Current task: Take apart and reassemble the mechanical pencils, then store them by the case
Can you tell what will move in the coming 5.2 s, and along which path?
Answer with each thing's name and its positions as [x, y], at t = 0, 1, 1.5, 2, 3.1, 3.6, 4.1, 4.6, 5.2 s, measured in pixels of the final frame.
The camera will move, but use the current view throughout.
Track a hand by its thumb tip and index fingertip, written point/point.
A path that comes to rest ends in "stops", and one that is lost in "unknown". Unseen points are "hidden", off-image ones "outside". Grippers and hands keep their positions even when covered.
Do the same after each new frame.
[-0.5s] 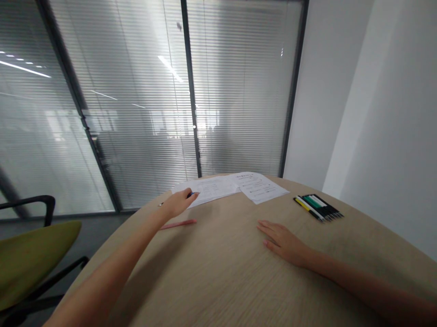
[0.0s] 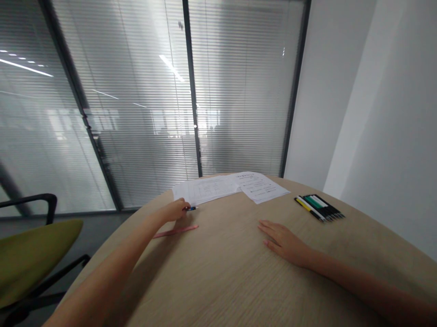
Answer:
pink pen barrel: [176, 232] [178, 255] [186, 252] [211, 206] [210, 219] [210, 217] [209, 214] [213, 212] [239, 219]
pink pen tip cone: hidden hidden [165, 278] [214, 233] [214, 245] [213, 244] [216, 239] [224, 239] [262, 241]
left hand: [185, 213]/[189, 215] [193, 253]/[192, 247] [204, 230]/[208, 231] [210, 181]/[211, 180] [212, 189]/[210, 190] [211, 188]/[211, 191] [205, 187]/[203, 188] [201, 181]/[206, 184] [229, 203]/[227, 201]

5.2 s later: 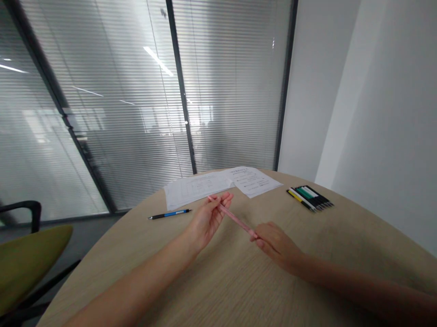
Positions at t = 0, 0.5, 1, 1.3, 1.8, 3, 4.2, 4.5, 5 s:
pink pen barrel: [231, 215] [245, 212] [247, 213] [244, 214] [245, 215] [245, 212] [244, 212] [243, 211] [238, 205]
pink pen tip cone: [254, 235] [267, 213] [268, 213] [269, 213] [270, 211] [267, 211] [268, 211] [270, 209] [274, 204]
thin pen refill: hidden hidden hidden hidden hidden hidden hidden [265, 209] [261, 200]
left hand: [220, 200]/[217, 198] [228, 210]/[229, 211] [229, 212]/[228, 220] [224, 208]/[223, 224] [233, 219]/[228, 212] [227, 211]/[223, 222] [227, 211]/[223, 221] [225, 210]/[222, 220] [221, 207]/[219, 216]
right hand: [255, 239]/[254, 246] [269, 211]/[272, 225] unknown

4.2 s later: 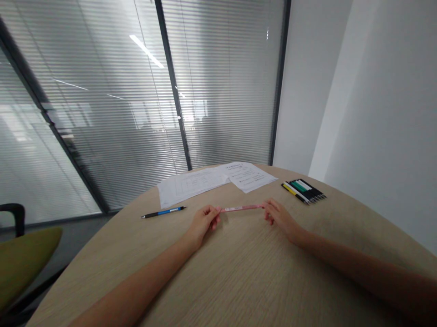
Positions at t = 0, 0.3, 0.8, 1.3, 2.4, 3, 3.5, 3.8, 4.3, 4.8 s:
pink pen barrel: [239, 208] [238, 207] [232, 202] [232, 204] [234, 206] [237, 212] [236, 211] [235, 210] [233, 208] [230, 204]
pink pen tip cone: [263, 206] [265, 204] [268, 199] hidden hidden hidden hidden hidden hidden hidden
thin pen refill: hidden [260, 204] [256, 195] [256, 199] [257, 204] [261, 213] [260, 211] [259, 211] [258, 209] [255, 203]
left hand: [221, 207]/[218, 218] [220, 206]/[217, 217] [215, 204]/[213, 213] [216, 204]/[213, 214] [218, 206]/[216, 215] [221, 208]/[218, 217] [220, 207]/[217, 216] [217, 205]/[215, 214] [217, 205]/[214, 213] [213, 203]/[212, 212]
right hand: [263, 206]/[261, 210] [264, 204]/[263, 207] [268, 200]/[267, 202] [274, 200]/[274, 201] [270, 202]/[266, 199] [262, 213]/[260, 214] [265, 213]/[260, 214] [264, 213]/[262, 212] [265, 215]/[262, 211] [268, 205]/[264, 205]

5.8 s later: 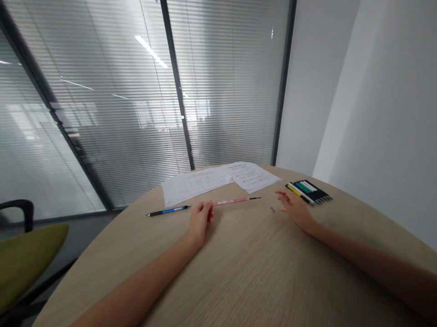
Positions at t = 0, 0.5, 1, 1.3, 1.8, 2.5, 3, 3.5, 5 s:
pink pen barrel: [230, 202] [229, 204] [230, 209] [231, 209] [212, 200] [217, 201] [217, 202] [216, 202] [241, 217]
thin pen refill: [255, 198] [252, 204] [256, 215] [257, 216] [256, 201] [254, 202] [253, 205] [251, 206] [267, 202]
left hand: [213, 201]/[212, 210] [214, 201]/[213, 209] [212, 199]/[213, 206] [213, 199]/[214, 206] [197, 198]/[197, 203] [198, 198]/[198, 203] [199, 197]/[200, 203] [200, 198]/[200, 203] [232, 224]/[235, 223]
right hand: [281, 197]/[275, 195] [285, 193]/[280, 191] [267, 214]/[263, 213] [266, 217]/[266, 219] [272, 208]/[272, 212] [271, 208]/[271, 210] [271, 209]/[270, 212] [270, 211]/[270, 214] [281, 193]/[279, 197]

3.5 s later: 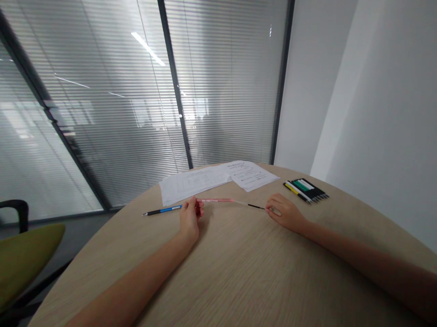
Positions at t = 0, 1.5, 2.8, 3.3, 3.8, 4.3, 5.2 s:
pink pen barrel: [214, 201] [239, 216] [242, 210] [240, 205] [241, 211] stops
thin pen refill: [249, 204] [265, 201] [261, 202] hidden hidden hidden hidden
left hand: [198, 197]/[198, 202] [230, 223]/[233, 222] [229, 218]/[231, 217] [227, 215]/[228, 214] [227, 218]/[228, 217] stops
right hand: [268, 209]/[268, 212] [279, 192]/[277, 195] [273, 200]/[264, 194] [271, 206]/[268, 206] [270, 203]/[268, 204] [265, 205]/[266, 203] [269, 199]/[264, 198]

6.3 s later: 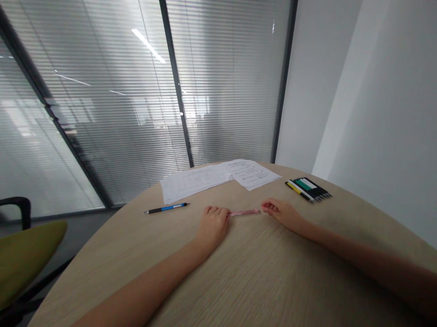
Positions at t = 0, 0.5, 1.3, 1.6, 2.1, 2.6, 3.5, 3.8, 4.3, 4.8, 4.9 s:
right hand: [265, 209]/[261, 208] [264, 210]/[260, 210] [265, 211]/[259, 208] [265, 211]/[262, 207] [264, 207]/[267, 216] [265, 208]/[264, 208] [266, 206]/[262, 206] [264, 209]/[264, 211] [264, 207]/[262, 209] [265, 208]/[267, 216] [264, 209]/[263, 210]

